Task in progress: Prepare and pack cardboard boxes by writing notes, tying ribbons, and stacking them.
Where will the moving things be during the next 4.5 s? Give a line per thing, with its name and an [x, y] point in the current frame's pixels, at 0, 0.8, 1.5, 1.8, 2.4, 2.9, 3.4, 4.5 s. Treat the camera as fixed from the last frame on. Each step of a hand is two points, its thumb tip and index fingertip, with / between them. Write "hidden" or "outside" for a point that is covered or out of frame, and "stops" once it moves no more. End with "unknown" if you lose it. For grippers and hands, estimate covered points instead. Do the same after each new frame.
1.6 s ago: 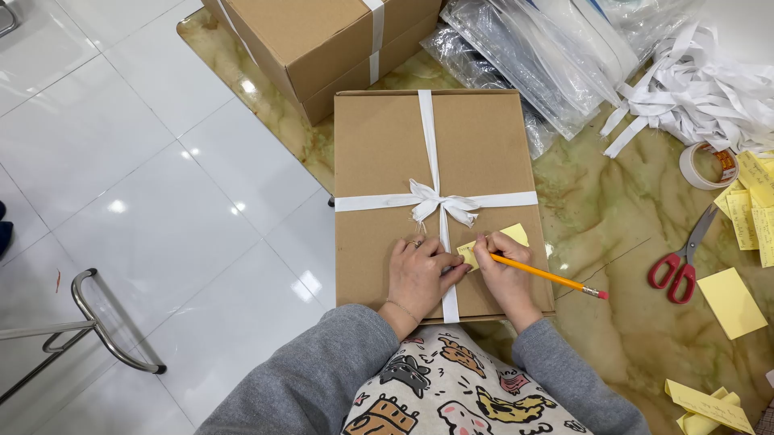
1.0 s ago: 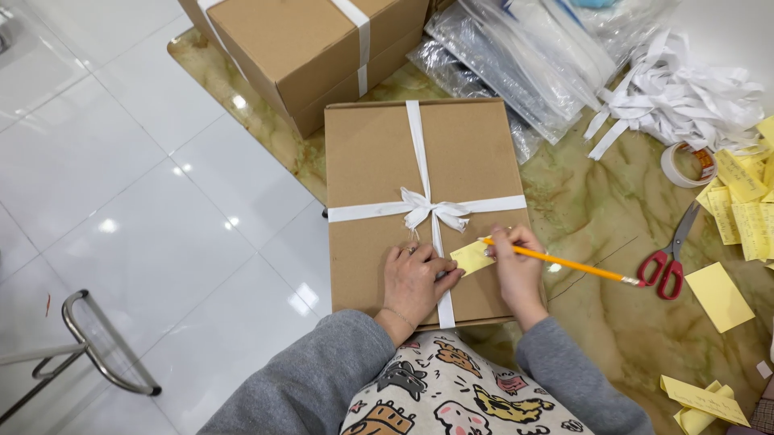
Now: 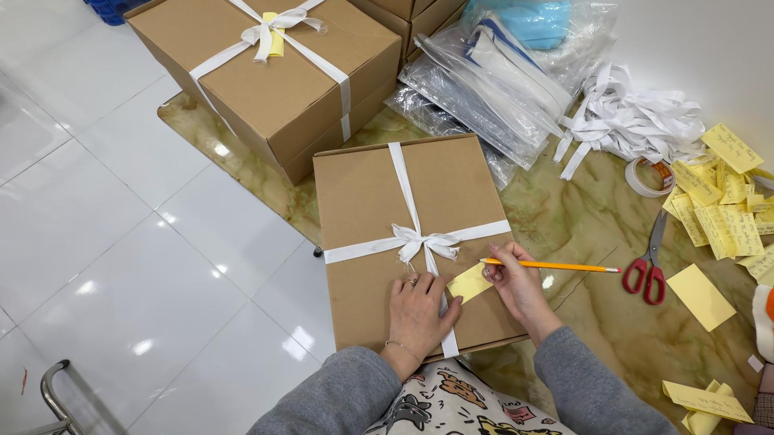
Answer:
orange pencil with pink eraser: [549, 266] [550, 257] [544, 293] [537, 296] [535, 287] stops
right hand: [491, 246]/[503, 261] [503, 239]/[510, 251] [470, 258]/[481, 264] [463, 259]/[474, 258] [471, 257]/[480, 274] stops

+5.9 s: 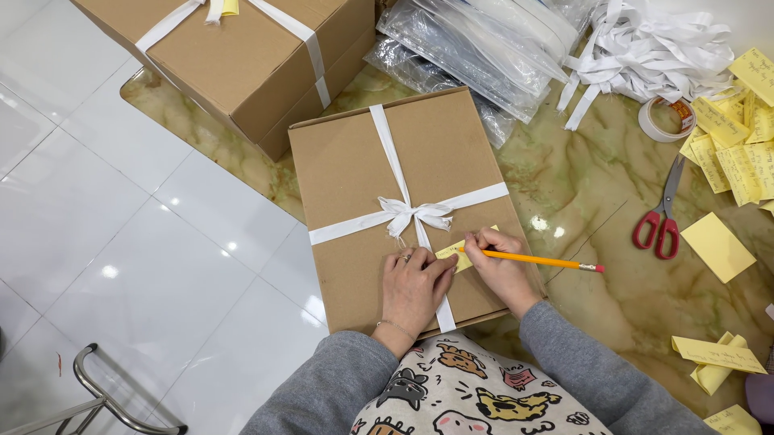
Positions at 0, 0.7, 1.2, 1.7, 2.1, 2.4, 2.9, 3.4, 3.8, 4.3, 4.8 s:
orange pencil with pink eraser: [530, 259] [538, 265] [535, 256] [534, 258] [535, 259] [534, 259] [535, 261] [545, 255] stops
right hand: [469, 235]/[483, 259] [473, 228]/[484, 255] [472, 233]/[486, 257] [476, 232]/[488, 257] [478, 232]/[490, 257] [477, 231]/[489, 256] [481, 231]/[493, 256] [483, 228]/[495, 252] [481, 230]/[494, 255] [489, 229]/[501, 253] [490, 228]/[500, 252]

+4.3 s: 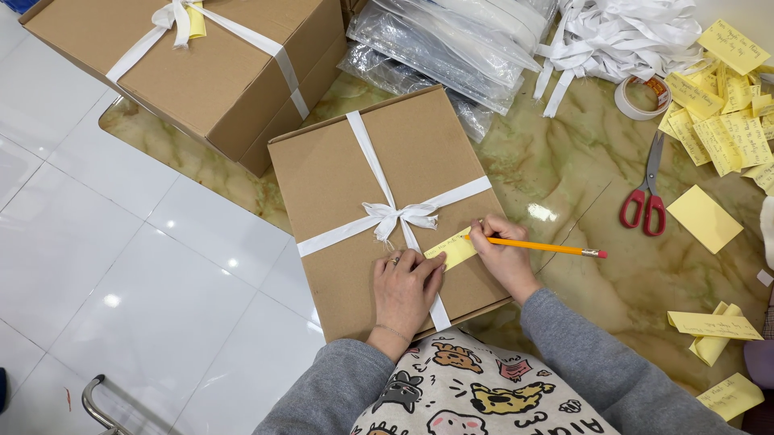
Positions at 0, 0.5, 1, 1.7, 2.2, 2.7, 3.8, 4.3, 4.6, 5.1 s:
orange pencil with pink eraser: [535, 245] [534, 245] [535, 247] [518, 265] [517, 259] [513, 260] [534, 256] [525, 254] stops
right hand: [477, 223]/[490, 245] [478, 221]/[490, 244] [477, 217]/[491, 244] [448, 245]/[464, 262] [450, 250]/[466, 268] [449, 250]/[465, 269] [465, 233]/[480, 258] [459, 240]/[476, 262] [457, 241]/[473, 261] [464, 239]/[481, 262]

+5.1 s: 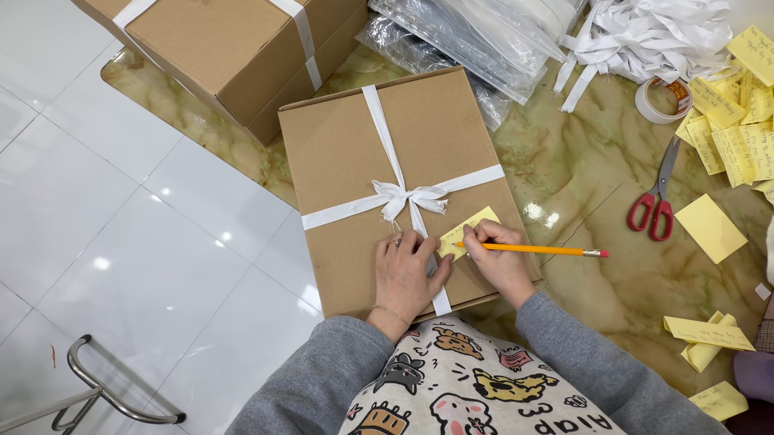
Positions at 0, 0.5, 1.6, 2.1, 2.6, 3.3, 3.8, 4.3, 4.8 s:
orange pencil with pink eraser: [530, 249] [531, 250] [535, 260] [540, 244] [538, 244] [541, 245] [542, 244] [543, 244] [552, 244]
right hand: [468, 228]/[483, 252] [469, 227]/[484, 252] [476, 219]/[486, 247] [474, 224]/[487, 247] [473, 226]/[484, 248] [477, 225]/[491, 248] [479, 224]/[492, 248] [479, 221]/[491, 246] [488, 217]/[501, 242]

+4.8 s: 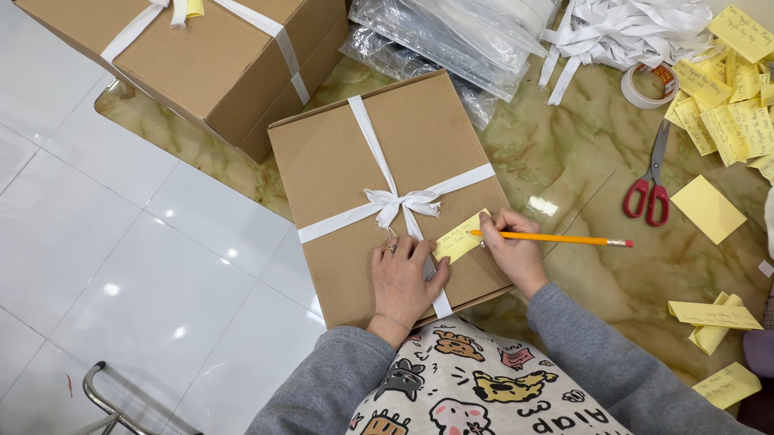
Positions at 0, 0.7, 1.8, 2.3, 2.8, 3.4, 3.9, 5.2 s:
orange pencil with pink eraser: [549, 238] [545, 238] [547, 240] [544, 238] [556, 207] [491, 190] stops
folded yellow paper note: [462, 237] [463, 236] [462, 235] [462, 235] [469, 246] [467, 238] [433, 155] [395, 200]
left hand: [446, 259]/[433, 248] [444, 259]/[433, 249] [444, 260]/[433, 249] [442, 259]/[432, 247] [443, 266]/[430, 252] [440, 254]/[430, 254] [390, 214]/[376, 191] [320, 274]/[322, 264]
right hand: [484, 215]/[499, 240] [483, 217]/[495, 241] [487, 212]/[497, 238] [484, 217]/[497, 242] [551, 224]/[561, 233] [497, 223]/[492, 207] [458, 132]/[456, 121] [500, 199]/[489, 206]

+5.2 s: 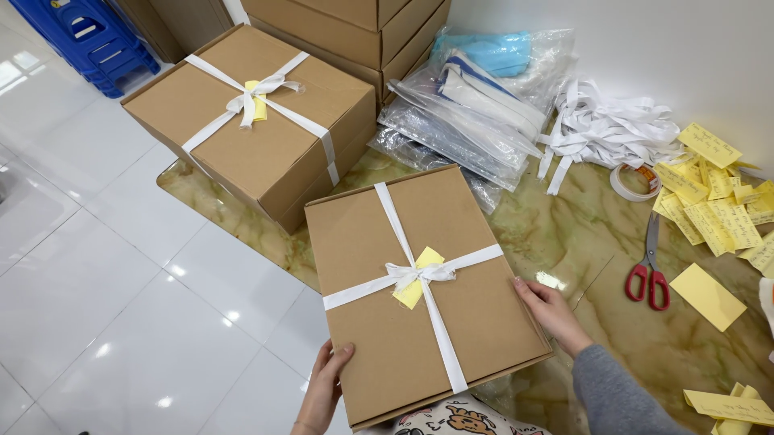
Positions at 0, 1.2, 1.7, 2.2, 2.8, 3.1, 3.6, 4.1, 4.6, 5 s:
folded yellow paper note: [418, 278] [203, 36] [237, 53] [233, 58] [229, 37] stops
cardboard box tied with white ribbon: [416, 278] [211, 51] [242, 63] [241, 70] [231, 53] [226, 49] stops
left hand: [348, 346]/[348, 336] [155, 160]/[169, 169] [223, 154]/[200, 154] [234, 174]/[206, 167] [222, 133]/[234, 154] [224, 129]/[242, 145] [217, 129]/[232, 146] [213, 131]/[229, 146] [212, 131]/[229, 147] [221, 136]/[242, 152]
right hand: [516, 281]/[505, 287] [376, 30]/[372, 44] [360, 39]/[369, 47] [350, 50]/[373, 51] [331, 78]/[346, 102] [321, 65]/[333, 91] [309, 67]/[360, 98] [309, 70]/[342, 99] [303, 68]/[342, 104] [320, 57]/[359, 93]

